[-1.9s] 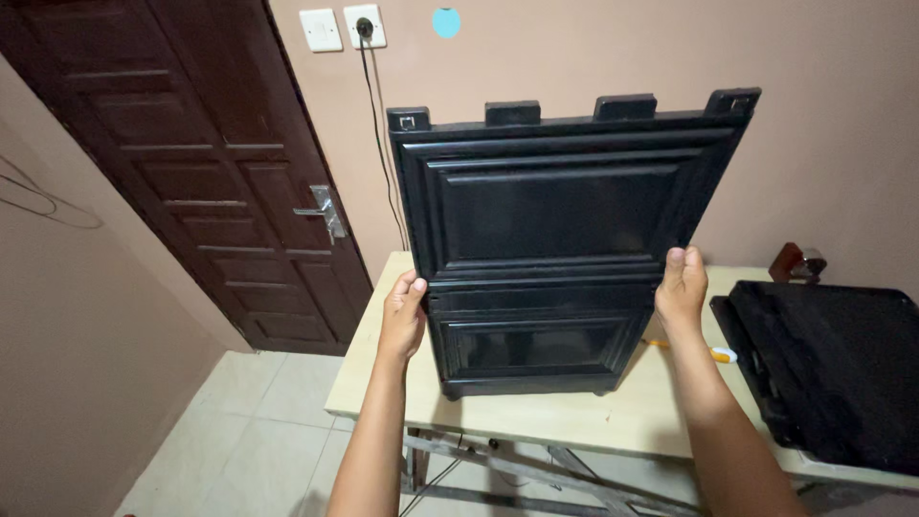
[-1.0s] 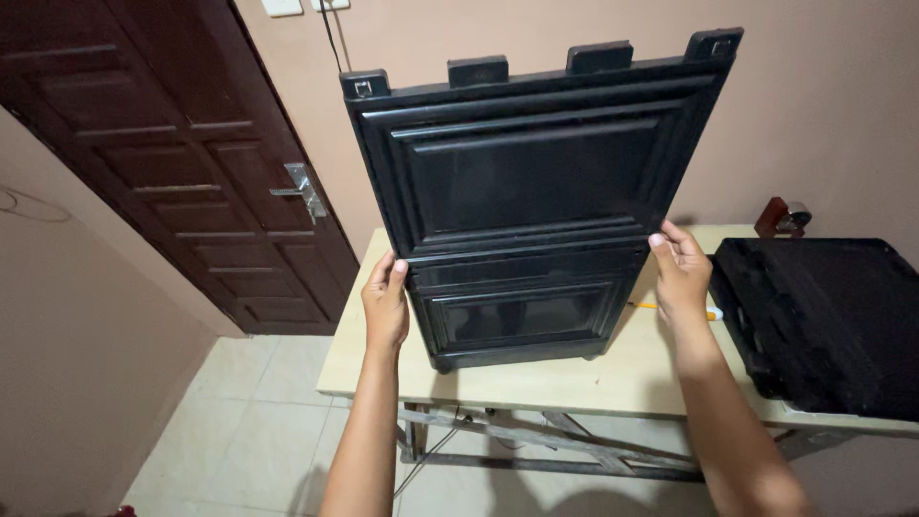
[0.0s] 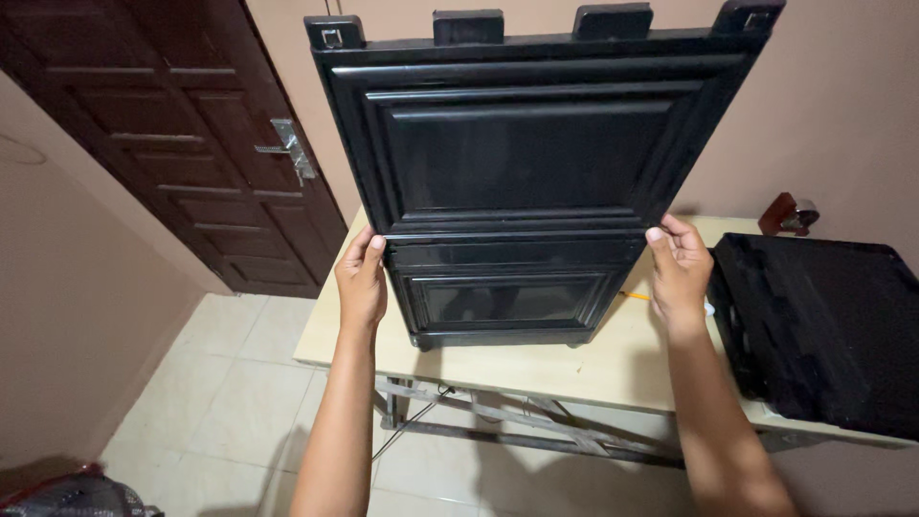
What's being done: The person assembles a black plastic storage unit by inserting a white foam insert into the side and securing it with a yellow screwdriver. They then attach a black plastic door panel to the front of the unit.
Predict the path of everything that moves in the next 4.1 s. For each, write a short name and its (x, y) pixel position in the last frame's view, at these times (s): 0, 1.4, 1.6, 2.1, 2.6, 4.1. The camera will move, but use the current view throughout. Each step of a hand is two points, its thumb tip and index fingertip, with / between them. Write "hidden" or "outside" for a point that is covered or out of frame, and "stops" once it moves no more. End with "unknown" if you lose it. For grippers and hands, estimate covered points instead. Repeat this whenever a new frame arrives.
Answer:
black plastic storage unit: (520, 213) (539, 191) (539, 191) (539, 191) (528, 210) (511, 206)
yellow screwdriver: (646, 297) (646, 297) (665, 276) (686, 272) (656, 296) (618, 260)
left hand: (378, 238)/(378, 220) (397, 222)/(327, 185) (490, 160)/(447, 79) (601, 70)/outside (738, 74)/outside (731, 73)/(760, 5)
right hand: (652, 231)/(659, 216) (681, 311)/(679, 290) (680, 305)/(680, 303) (676, 329)/(670, 342) (665, 372)/(660, 366) (663, 355)/(664, 352)

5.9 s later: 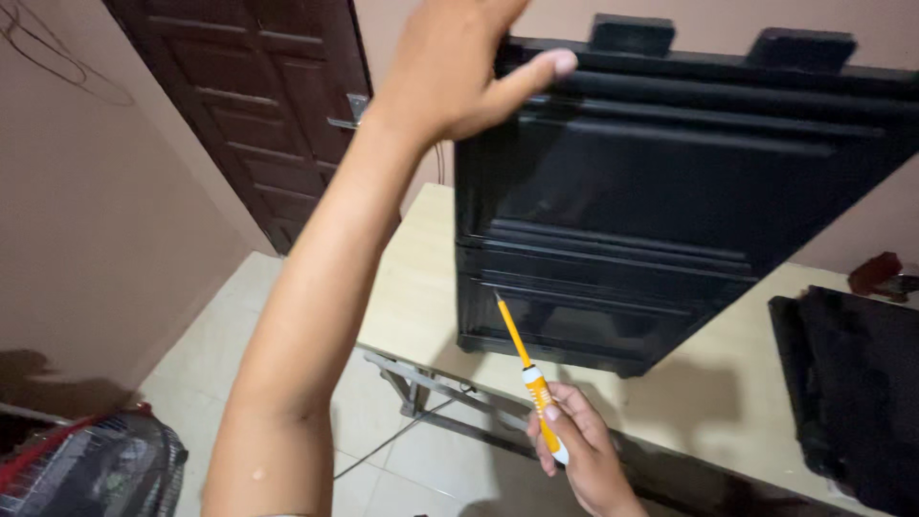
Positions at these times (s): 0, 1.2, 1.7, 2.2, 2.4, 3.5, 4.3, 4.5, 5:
black plastic storage unit: (610, 237) (553, 233) (541, 237) (546, 230) (546, 234) (627, 251) (601, 238) (599, 239) (570, 233)
yellow screwdriver: (534, 379) (458, 348) (455, 349) (477, 354) (463, 352) (827, 319) (825, 287) (818, 284) (814, 283)
left hand: (554, 62)/(526, 4) (516, 11)/(518, 10) (510, 10)/(515, 9) (507, 1)/outside outside (472, 257)/(468, 234) (467, 242)/(464, 224) (466, 238)/(464, 219) (444, 236)/(442, 217)
right hand: (552, 406)/(539, 389) (468, 376)/(481, 357) (473, 379)/(474, 363) (480, 389)/(497, 373) (469, 387)/(489, 362) (760, 314)/(809, 287) (753, 287)/(776, 266) (758, 281)/(769, 266) (740, 281)/(751, 268)

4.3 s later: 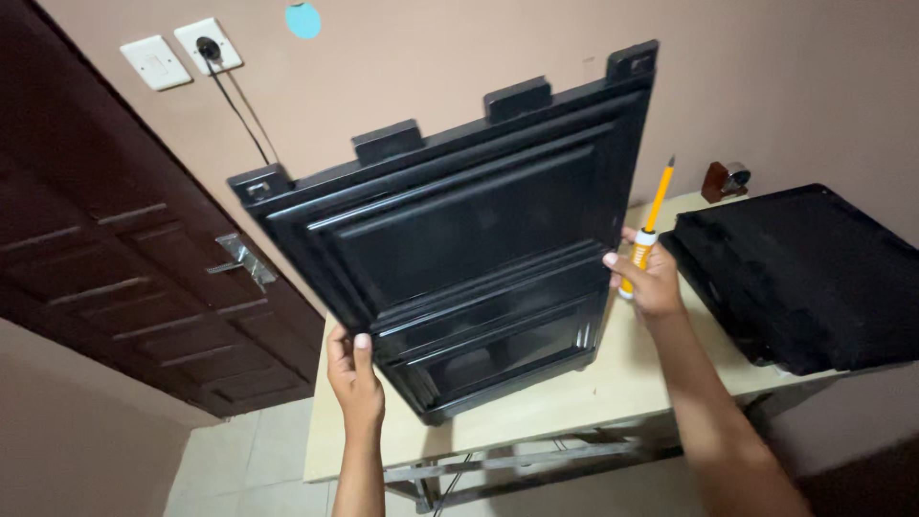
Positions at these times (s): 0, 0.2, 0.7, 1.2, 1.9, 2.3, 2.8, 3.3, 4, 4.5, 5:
black plastic storage unit: (481, 273) (480, 275) (456, 281) (453, 284) (464, 285) (469, 275) (467, 277) (458, 295) (474, 297) (466, 296) (468, 277)
yellow screwdriver: (645, 240) (638, 241) (628, 245) (658, 320) (680, 330) (694, 331) stops
left hand: (363, 338)/(355, 322) (358, 335)/(351, 319) (337, 344)/(331, 326) (344, 334)/(342, 329) (352, 337)/(350, 325) (351, 336)/(349, 323) (376, 335)/(340, 332) (382, 316)/(330, 318) (566, 362)/(463, 339) (530, 338)/(448, 339) (412, 336)/(388, 299)
right hand: (609, 258)/(617, 233) (609, 252)/(613, 235) (595, 259)/(599, 244) (645, 326)/(649, 323) (678, 339)/(684, 329) (646, 292)/(656, 270) (586, 245)/(583, 227) (559, 312)/(567, 301) (597, 220)/(612, 201) (602, 218)/(603, 212) (596, 271)/(606, 270)

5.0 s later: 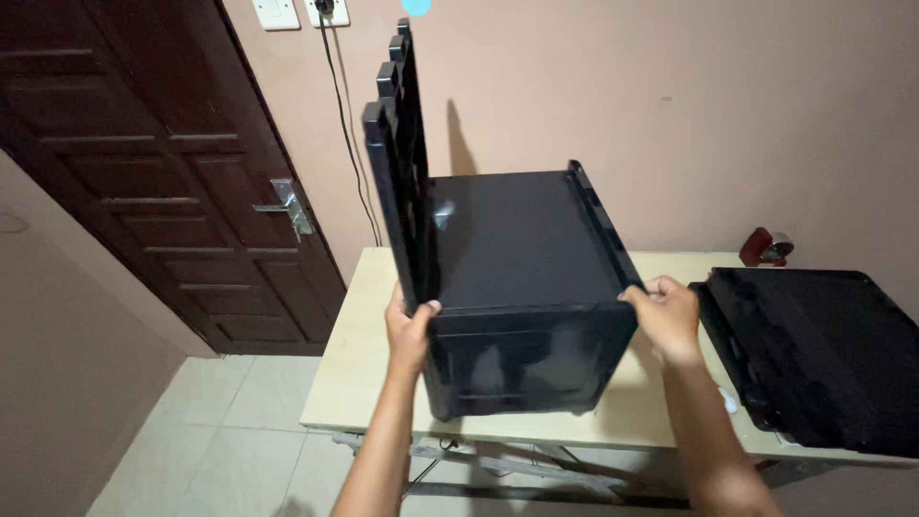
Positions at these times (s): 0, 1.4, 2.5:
left hand: (434, 306)/(420, 267) (453, 317)/(394, 295) (415, 267)/(427, 222)
right hand: (626, 293)/(636, 295) (597, 284)/(599, 278) (549, 307)/(618, 354)

